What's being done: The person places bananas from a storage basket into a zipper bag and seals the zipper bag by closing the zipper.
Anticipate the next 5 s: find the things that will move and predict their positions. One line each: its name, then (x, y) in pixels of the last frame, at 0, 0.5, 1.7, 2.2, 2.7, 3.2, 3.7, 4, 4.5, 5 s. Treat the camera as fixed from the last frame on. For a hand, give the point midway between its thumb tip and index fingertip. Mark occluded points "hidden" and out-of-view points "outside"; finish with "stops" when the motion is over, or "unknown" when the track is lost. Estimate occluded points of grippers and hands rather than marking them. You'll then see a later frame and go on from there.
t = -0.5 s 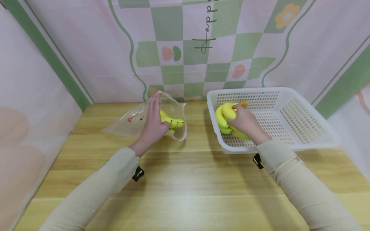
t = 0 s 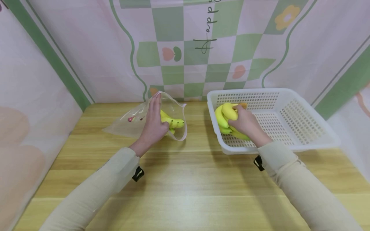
large banana bunch: (229, 119) (230, 110) (209, 105) (198, 117) (193, 123) (190, 126) (189, 131) (187, 125) (182, 125) (175, 120)
small banana bunch: (169, 122) (169, 122) (169, 122) (169, 122) (169, 122) (169, 122) (169, 122) (160, 119) (146, 115) (144, 116)
right hand: (240, 114) (243, 105) (228, 103) (219, 117) (213, 121) (210, 126) (211, 129) (208, 125) (201, 122) (196, 121)

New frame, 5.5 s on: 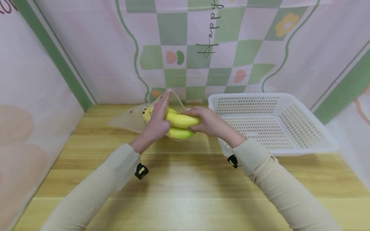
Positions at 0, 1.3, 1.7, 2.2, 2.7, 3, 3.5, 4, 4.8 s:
clear zipper bag with pink seal: (148, 117) (147, 116) (149, 115) (150, 115) (151, 115) (151, 115) (153, 114) (156, 115) (164, 113)
large banana bunch: (174, 121) (171, 122) (168, 119) (167, 118) (165, 118) (164, 116) (164, 114) (164, 114) (164, 109)
small banana bunch: (147, 116) hidden hidden hidden hidden hidden hidden hidden (175, 126)
left hand: (176, 107) (171, 104) (175, 104) (177, 103) (176, 104) (175, 103) (171, 98) (177, 103) (160, 89)
right hand: (193, 122) (192, 121) (190, 115) (188, 115) (185, 117) (183, 115) (184, 112) (184, 112) (195, 107)

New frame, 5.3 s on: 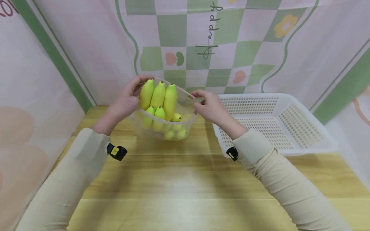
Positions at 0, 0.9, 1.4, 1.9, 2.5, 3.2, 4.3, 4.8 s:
clear zipper bag with pink seal: (165, 114) (169, 113) (170, 115) (171, 116) (169, 115) (171, 115) (177, 116) (177, 117)
large banana bunch: (157, 104) (159, 107) (160, 109) (163, 110) (156, 119) (159, 120) (165, 124) (166, 124)
small banana bunch: (176, 128) (180, 127) (182, 128) (182, 129) (179, 127) (181, 124) (189, 126) (190, 126)
left hand: (151, 90) (155, 91) (158, 106) (160, 103) (155, 100) (148, 90) (157, 89) (154, 88)
right hand: (199, 100) (196, 100) (198, 101) (199, 103) (204, 95) (216, 90) (224, 85) (194, 76)

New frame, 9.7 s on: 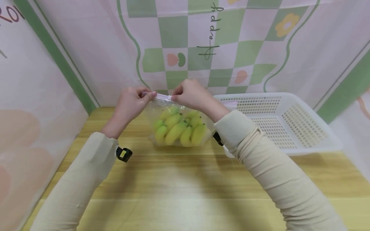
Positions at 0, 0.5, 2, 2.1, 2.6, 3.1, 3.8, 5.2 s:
large banana bunch: (170, 127) (169, 127) (166, 125) (166, 125) (165, 125) (165, 125) (162, 124) (161, 123)
small banana bunch: (194, 130) (193, 130) (190, 130) (189, 130) (188, 130) (186, 130) (184, 129) (182, 128)
left hand: (164, 95) (172, 98) (165, 94) (164, 94) (163, 94) (162, 94) (158, 94) (156, 93)
right hand: (179, 99) (176, 100) (182, 100) (182, 100) (187, 100) (191, 101) (186, 100) (199, 96)

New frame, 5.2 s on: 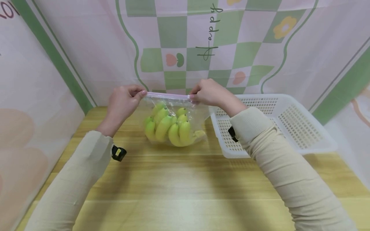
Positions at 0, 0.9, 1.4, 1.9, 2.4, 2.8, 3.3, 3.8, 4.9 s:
clear zipper bag with pink seal: (173, 119) (171, 117) (170, 117) (171, 117) (170, 119) (171, 118) (171, 120) (168, 121) (173, 128)
large banana bunch: (159, 123) (155, 122) (154, 121) (154, 121) (154, 123) (155, 123) (157, 122) (157, 121) (164, 129)
left hand: (154, 93) (149, 91) (147, 92) (146, 92) (149, 96) (158, 100) (161, 106) (161, 107) (169, 129)
right hand: (198, 97) (205, 96) (209, 96) (213, 97) (213, 100) (208, 96) (194, 104) (184, 108) (192, 119)

